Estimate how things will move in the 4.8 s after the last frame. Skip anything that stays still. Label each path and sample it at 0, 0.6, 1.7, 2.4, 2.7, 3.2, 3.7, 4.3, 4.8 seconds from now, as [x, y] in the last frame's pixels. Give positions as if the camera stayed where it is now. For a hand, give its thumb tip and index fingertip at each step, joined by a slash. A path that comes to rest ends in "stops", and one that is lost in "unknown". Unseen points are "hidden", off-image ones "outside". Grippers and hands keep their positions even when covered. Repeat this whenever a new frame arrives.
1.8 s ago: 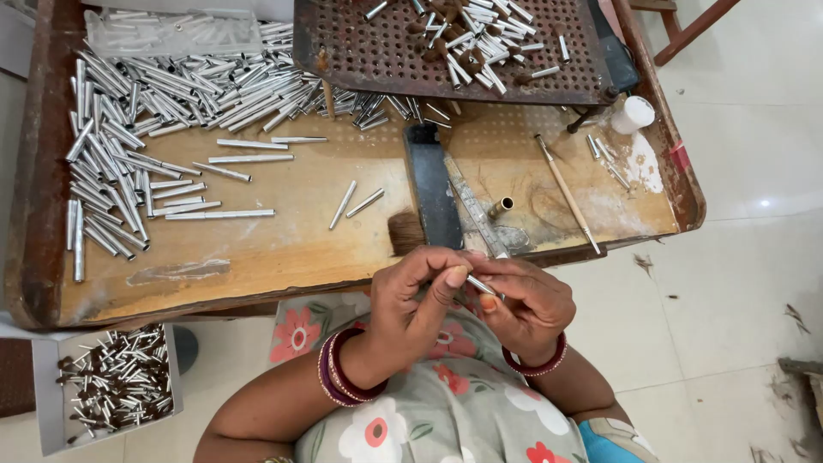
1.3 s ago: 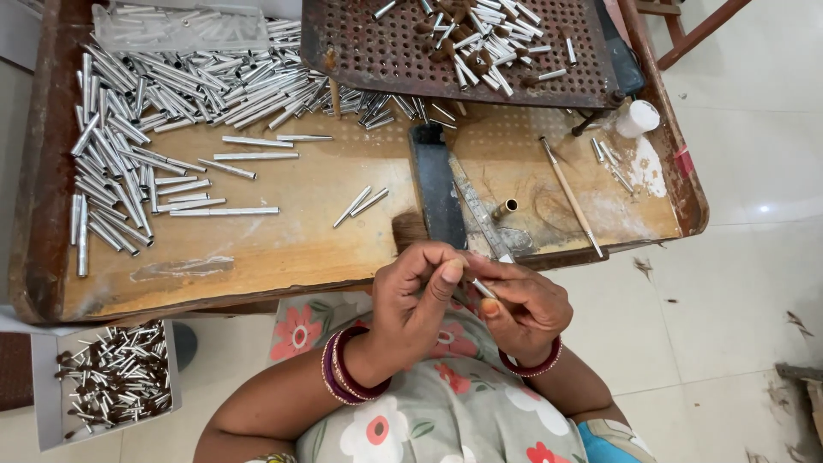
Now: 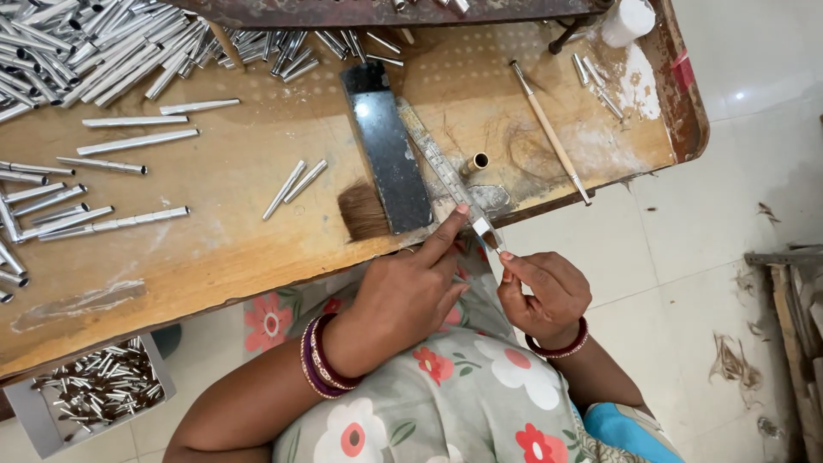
silver ferrule with brown bristles: [499, 250] [450, 236] hidden hidden hidden hidden hidden hidden hidden
small tuft of brown bristles: hidden hidden hidden hidden hidden [423, 227] [493, 201] [493, 166] [489, 159]
left hand: [463, 293]/[448, 266] [454, 246]/[455, 242] [386, 237]/[385, 197] [331, 215]/[297, 169] [368, 222]/[361, 203] [411, 227]/[402, 228] [407, 211]/[407, 219] [472, 177]/[490, 106] [464, 196]/[444, 105]
right hand: [515, 265]/[509, 253] [462, 272]/[462, 237] [426, 224]/[433, 204] [371, 212]/[377, 203] [381, 204]/[385, 198] [429, 220]/[443, 213] [512, 202]/[509, 189] [495, 160]/[497, 158] [484, 217]/[549, 119]

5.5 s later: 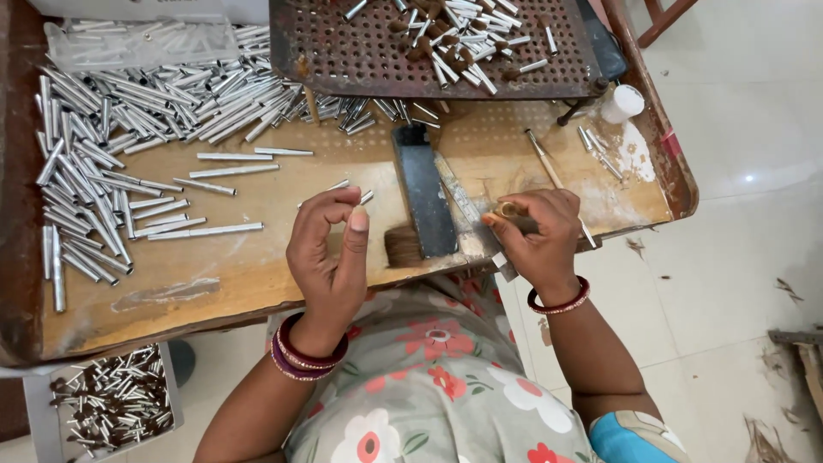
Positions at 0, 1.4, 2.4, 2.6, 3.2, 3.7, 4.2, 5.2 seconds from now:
brass cylinder mould: [505, 211] [487, 203] stops
small tuft of brown bristles: [507, 207] [508, 201] [487, 254] [502, 256] [533, 239] [527, 238] [526, 235] [487, 261]
left hand: [360, 215]/[357, 216] [405, 232]/[393, 217] [474, 251]/[475, 262] [437, 241]/[431, 236] [188, 223]/[104, 181] [262, 144]/[211, 117] [235, 165]/[227, 155] [446, 270]/[455, 252]
right hand: [484, 217]/[503, 206] [525, 191]/[523, 194] [488, 249]/[499, 249] [512, 249]/[519, 243] [548, 235]/[552, 226] [538, 237]/[544, 228] [536, 234]/[540, 229] [508, 259]/[494, 250]

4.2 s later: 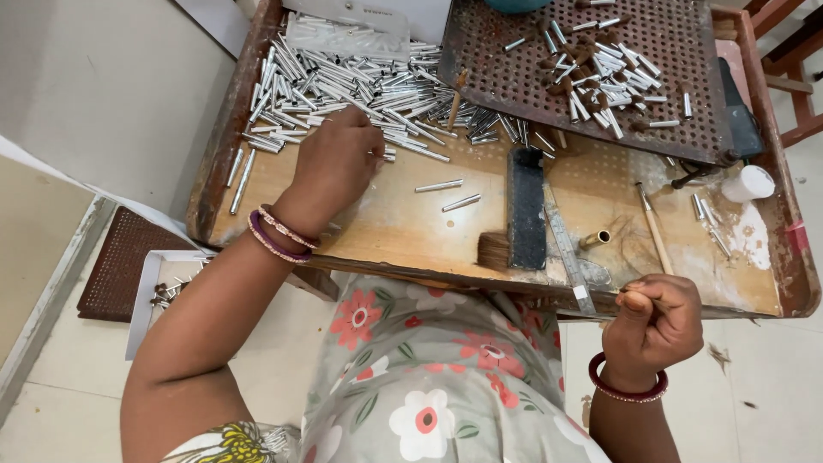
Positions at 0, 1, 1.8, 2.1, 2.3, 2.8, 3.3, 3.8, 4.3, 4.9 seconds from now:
wooden stick with metal tip: [658, 244] [658, 244] [658, 244] [658, 244] [658, 244] [658, 244] [658, 244] [582, 298] [556, 294] [676, 262]
silver ferrule tube: hidden [563, 298] [554, 305] [550, 301] [550, 304] [557, 319] [540, 276] [495, 241] [507, 257] [556, 315]
small tuft of brown bristles: [622, 292] [579, 303] [569, 308] [569, 307] [571, 308] hidden hidden hidden hidden hidden
left hand: [377, 161]/[375, 152] [537, 300]/[555, 284] [535, 306]/[551, 294] [537, 303]/[543, 288] [543, 308]/[543, 294] [537, 318]/[545, 308] [536, 288]/[540, 280] [491, 246]/[495, 240] [503, 261]/[503, 259] [553, 319]/[553, 297]
right hand: [633, 293]/[634, 292] [602, 307]/[585, 297] [557, 312]/[575, 299] [575, 321]/[586, 301] [571, 371]/[606, 285] [556, 320]/[573, 313] [557, 296]/[570, 281] [584, 309]/[600, 306] [564, 307]/[577, 304] [548, 325]/[555, 309]

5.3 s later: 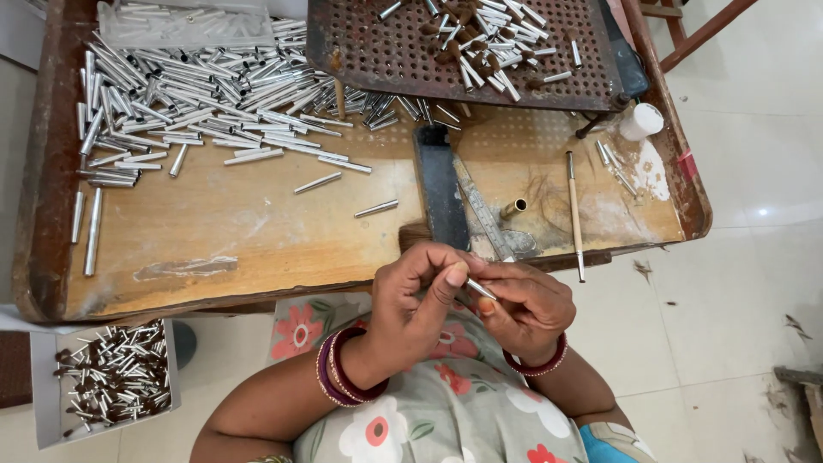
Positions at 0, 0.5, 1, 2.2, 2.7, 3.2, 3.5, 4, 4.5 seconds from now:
silver ferrule tube: [480, 288] [479, 283] [532, 276] [489, 284] hidden hidden hidden hidden hidden
left hand: [457, 271]/[468, 270] [482, 293]/[482, 285] [493, 319]/[487, 291] [497, 296]/[488, 297] [373, 215]/[363, 196] [383, 216]/[375, 202] [408, 253]/[401, 229] [424, 261]/[401, 194] [379, 256]/[367, 221]
right hand: [481, 301]/[487, 283] [473, 301]/[488, 290] [538, 290]/[543, 281] [489, 319]/[494, 309] [552, 155]/[548, 130] [568, 211]/[569, 213] [722, 259]/[747, 244] [448, 256]/[454, 243] [404, 252]/[408, 247]

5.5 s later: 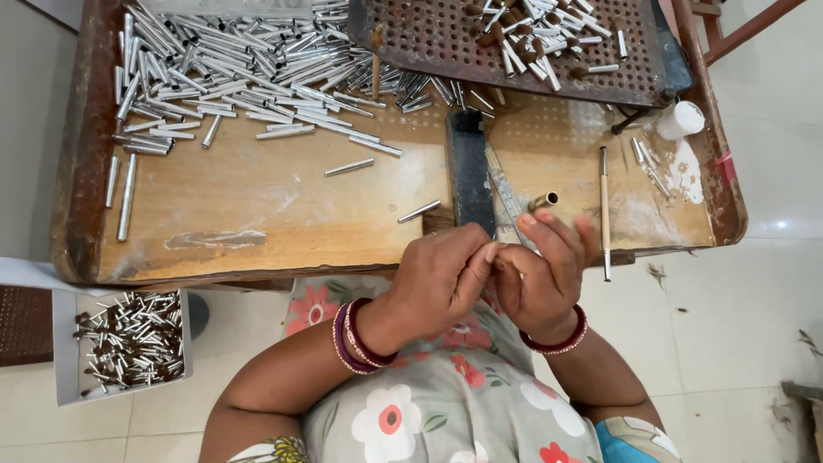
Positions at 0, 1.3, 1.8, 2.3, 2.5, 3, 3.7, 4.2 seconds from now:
wooden stick with metal tip: [606, 212] [606, 212] [622, 189] [630, 186] stops
small tuft of brown bristles: [496, 250] [548, 200] [548, 200] [552, 202] [550, 198] [552, 195] [559, 191] [547, 245]
left hand: [495, 249]/[482, 256] [530, 223]/[558, 151] [410, 177]/[399, 189] [402, 178]/[388, 165] [400, 179]/[390, 174] [400, 180]/[388, 172] [440, 201]/[431, 182] [536, 237]/[529, 248]
right hand: [503, 250]/[508, 249] [529, 251]/[568, 177] [598, 193]/[618, 180] [536, 210]/[549, 195] [531, 206]/[547, 198] [526, 203]/[546, 199] [572, 185]/[574, 185] [569, 247]/[560, 242]

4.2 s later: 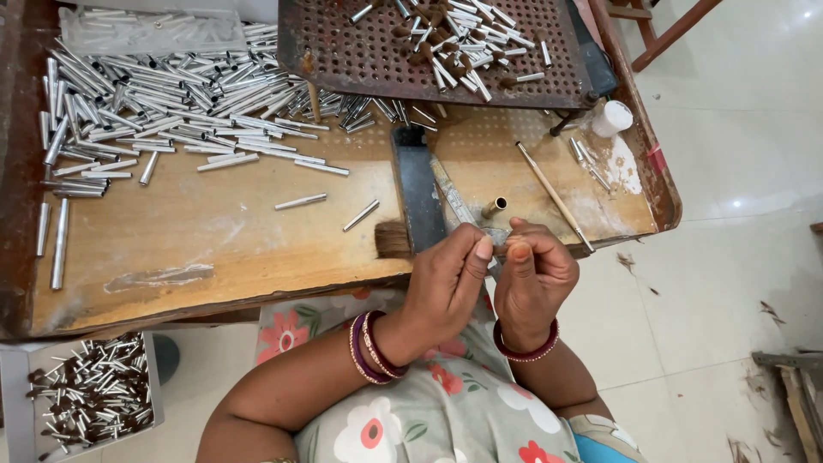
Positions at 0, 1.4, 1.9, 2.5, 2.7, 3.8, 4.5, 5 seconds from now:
wooden stick with metal tip: [556, 197] [556, 197] [556, 197] [556, 197] [556, 197] [556, 197] [556, 197] [525, 274]
silver ferrule tube: hidden hidden [415, 225] [468, 266] [468, 266] [455, 269] [446, 264] [392, 223]
small tuft of brown bristles: [499, 250] [548, 236] [507, 255] [479, 265] [480, 265] [469, 266] hidden hidden
left hand: [487, 243]/[483, 254] [140, 156]/[127, 142] [416, 234]/[431, 219] [450, 270]/[454, 255] [447, 272]/[455, 254] [449, 272]/[444, 263] [447, 273]/[448, 257] [393, 230]/[396, 224]
right hand: [520, 249]/[513, 244] [562, 240]/[561, 230] [521, 254]/[520, 242] [493, 264]/[484, 256] [493, 264]/[485, 257] [476, 277]/[481, 254] [468, 285]/[466, 267] [517, 246]/[528, 239]

